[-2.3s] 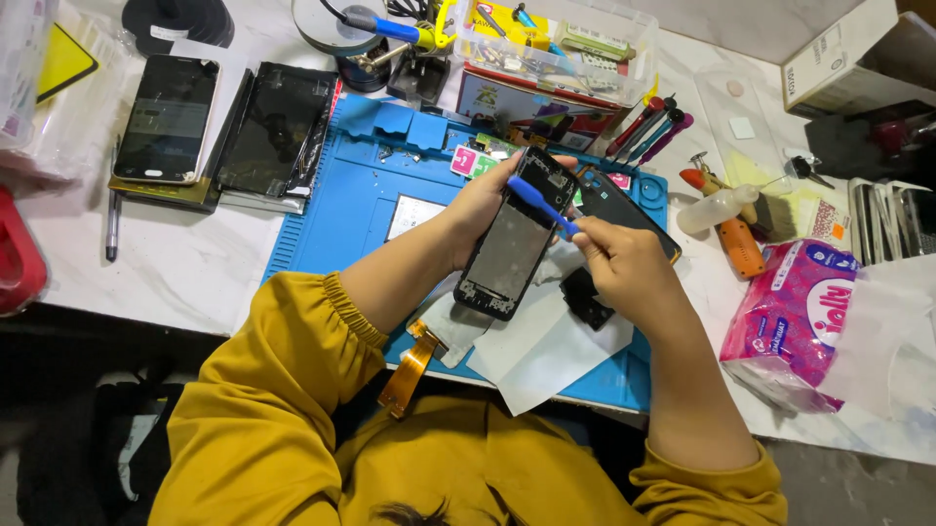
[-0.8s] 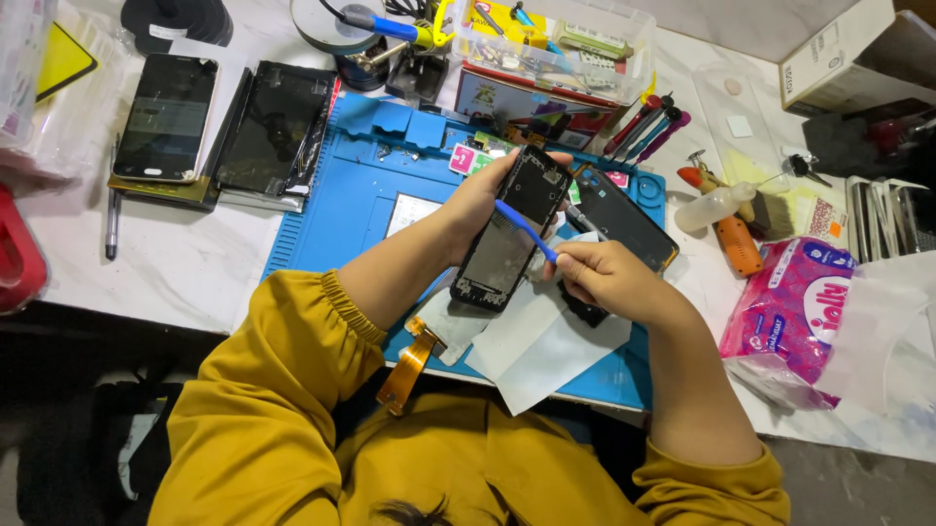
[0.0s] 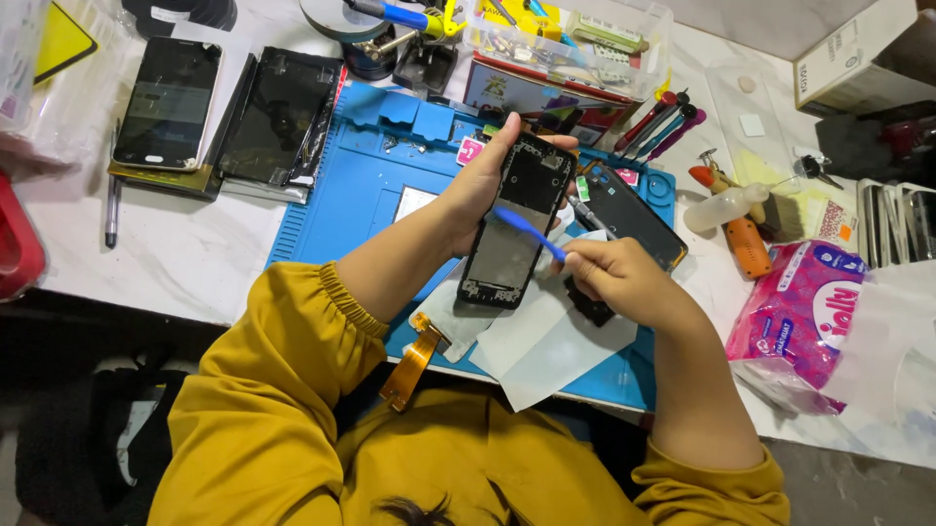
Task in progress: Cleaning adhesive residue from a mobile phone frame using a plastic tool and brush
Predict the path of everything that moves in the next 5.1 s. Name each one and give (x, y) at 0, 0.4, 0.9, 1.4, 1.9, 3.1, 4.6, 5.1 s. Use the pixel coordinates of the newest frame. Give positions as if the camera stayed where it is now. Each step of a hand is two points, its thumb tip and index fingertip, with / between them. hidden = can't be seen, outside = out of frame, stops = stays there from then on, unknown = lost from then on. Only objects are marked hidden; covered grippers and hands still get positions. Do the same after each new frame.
black phone frame with grey plate: (516, 222) (513, 227) (509, 232) (513, 232) (516, 228) (512, 187) (489, 165) (453, 197)
blue plastic cleaning tool: (557, 251) (564, 239) (583, 219) (600, 202) (607, 201) (645, 181) stops
black phone back cover: (632, 216) (632, 216) (632, 216) (632, 216) (632, 216) (622, 217) (615, 208) (631, 197)
left hand: (512, 113)/(572, 139) (510, 111)/(571, 136) (516, 118)/(574, 145) (528, 123)/(582, 165) (512, 109)/(576, 136) (468, 86)/(541, 104) (440, 57)/(509, 83) (464, 83)/(502, 127)
right hand: (560, 261)/(554, 288) (571, 246)/(552, 256) (586, 233)/(569, 232) (603, 208)/(597, 204) (610, 208)/(601, 205) (634, 212)/(636, 204) (641, 202)/(647, 200) (664, 184)/(664, 175)

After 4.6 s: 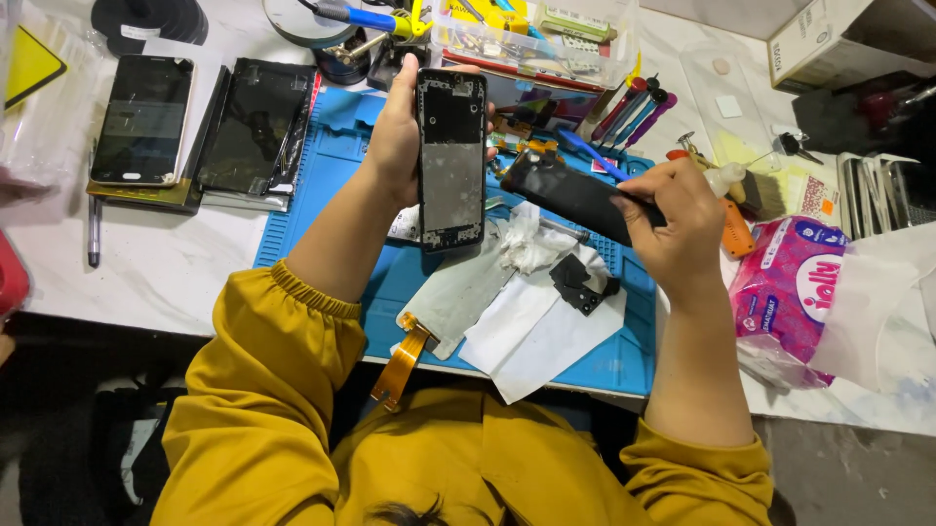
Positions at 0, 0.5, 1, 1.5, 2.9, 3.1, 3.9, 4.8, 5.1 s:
black phone frame with grey plate: (452, 161) (417, 196) (448, 214) stops
black phone back cover: (582, 197) (598, 182) (556, 173) (517, 184) (550, 197) (566, 237) (542, 160) (502, 145) (504, 157)
crumpled white tissue: (526, 241) (526, 241) (526, 241) hidden (581, 242) (633, 186) (588, 213) (557, 260) (557, 260)
left hand: (411, 58)/(481, 80) (436, 82)/(478, 124) (475, 131)/(458, 134) (485, 177)/(515, 66) (527, 239)/(556, 102) (538, 268)/(578, 138) (525, 200)/(525, 72) (493, 142)/(491, 51) (487, 125)/(512, 85)
right hand: (620, 191)/(625, 188) (641, 171)/(641, 162) (604, 190)/(595, 174) (558, 232)/(545, 189) (579, 242)/(551, 245) (594, 212)/(595, 180) (569, 232)/(556, 215) (800, 171)/(796, 147) (713, 194)/(711, 158)

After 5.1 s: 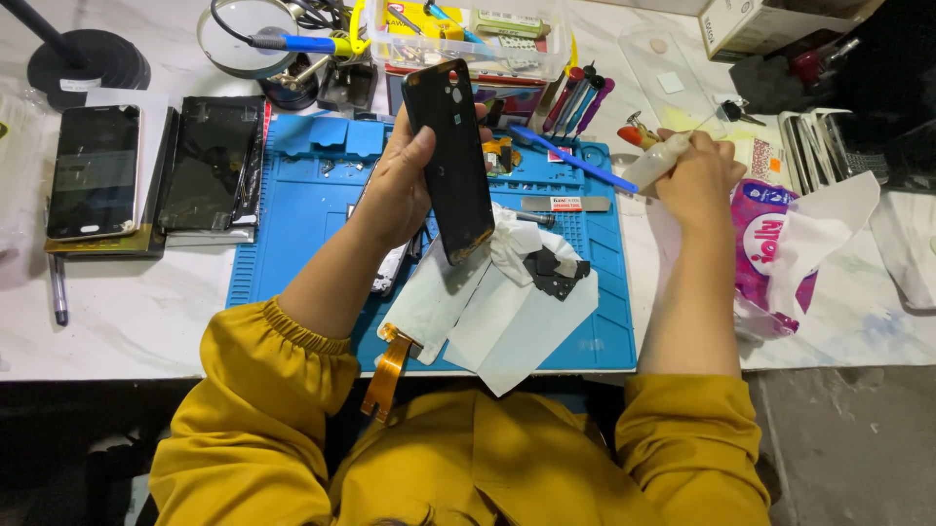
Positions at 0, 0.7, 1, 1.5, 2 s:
black phone back cover: (449, 161) (467, 184) (454, 173) (433, 159) (404, 143)
wooden paintbrush with red tip: (677, 150) (640, 160) (540, 208) (540, 228) (531, 229)
left hand: (429, 133)/(451, 91) (426, 130)/(472, 82) (400, 126)/(455, 70) (372, 121)/(428, 59) (332, 106)/(412, 60)
right hand: (666, 168)/(659, 134) (673, 167)/(690, 153) (546, 208)/(548, 195) (541, 225)/(539, 214) (533, 234)/(534, 221)

